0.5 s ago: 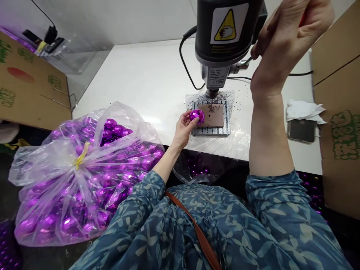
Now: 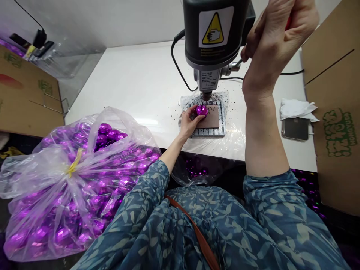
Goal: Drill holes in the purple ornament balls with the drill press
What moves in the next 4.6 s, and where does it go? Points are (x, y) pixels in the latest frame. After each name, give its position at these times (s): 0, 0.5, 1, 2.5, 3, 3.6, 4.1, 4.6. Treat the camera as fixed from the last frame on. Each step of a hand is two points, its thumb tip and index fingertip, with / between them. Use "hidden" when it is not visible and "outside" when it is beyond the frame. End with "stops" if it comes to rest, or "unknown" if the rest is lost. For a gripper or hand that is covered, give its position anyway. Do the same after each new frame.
purple ornament ball: hidden hidden hidden hidden (120, 136) (190, 115) (204, 112) (206, 113)
drill press feed lever: (249, 52) (250, 53) (247, 70) hidden hidden (248, 51) (252, 51) (250, 57)
left hand: (204, 114)/(198, 105) (209, 120)/(204, 107) (211, 119)/(205, 107) (143, 151)/(139, 143) (127, 135)/(122, 133) (191, 114)/(186, 110) (206, 117)/(201, 106) (210, 119)/(205, 106)

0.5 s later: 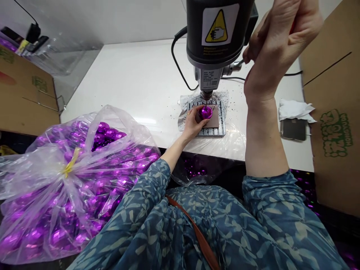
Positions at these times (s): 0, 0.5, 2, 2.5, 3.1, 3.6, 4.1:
purple ornament ball: hidden hidden hidden (119, 135) (190, 115) (204, 112) (206, 113)
drill press feed lever: (253, 52) (249, 69) hidden hidden (251, 51) (255, 51) (253, 57)
left hand: (209, 119)/(204, 107) (211, 119)/(204, 107) (143, 150)/(138, 143) (125, 134)/(121, 132) (191, 114)/(186, 110) (206, 117)/(201, 105) (210, 119)/(205, 106)
right hand: outside/(262, 14) (271, 52)/(253, 71) unknown

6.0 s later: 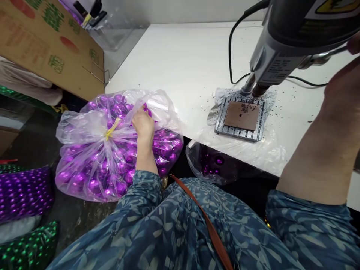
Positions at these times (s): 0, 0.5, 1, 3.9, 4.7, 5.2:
purple ornament ball: (147, 113) (153, 115) (202, 106) hidden hidden hidden
purple ornament ball: hidden hidden hidden hidden (175, 110) (234, 111)
left hand: (148, 111)/(146, 108) (152, 109)/(148, 104) (194, 96)/(205, 95) unknown

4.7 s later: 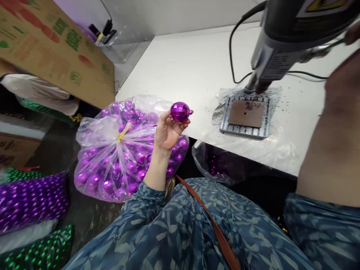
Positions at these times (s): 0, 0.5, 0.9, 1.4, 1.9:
purple ornament ball: (180, 112) (237, 110) (244, 109) (248, 110) (247, 111)
drill press feed lever: hidden outside outside outside (341, 61)
left hand: (169, 105)/(181, 108) (240, 108)/(234, 105) (247, 114)/(241, 103) (252, 118)/(245, 106) (253, 118)/(246, 105)

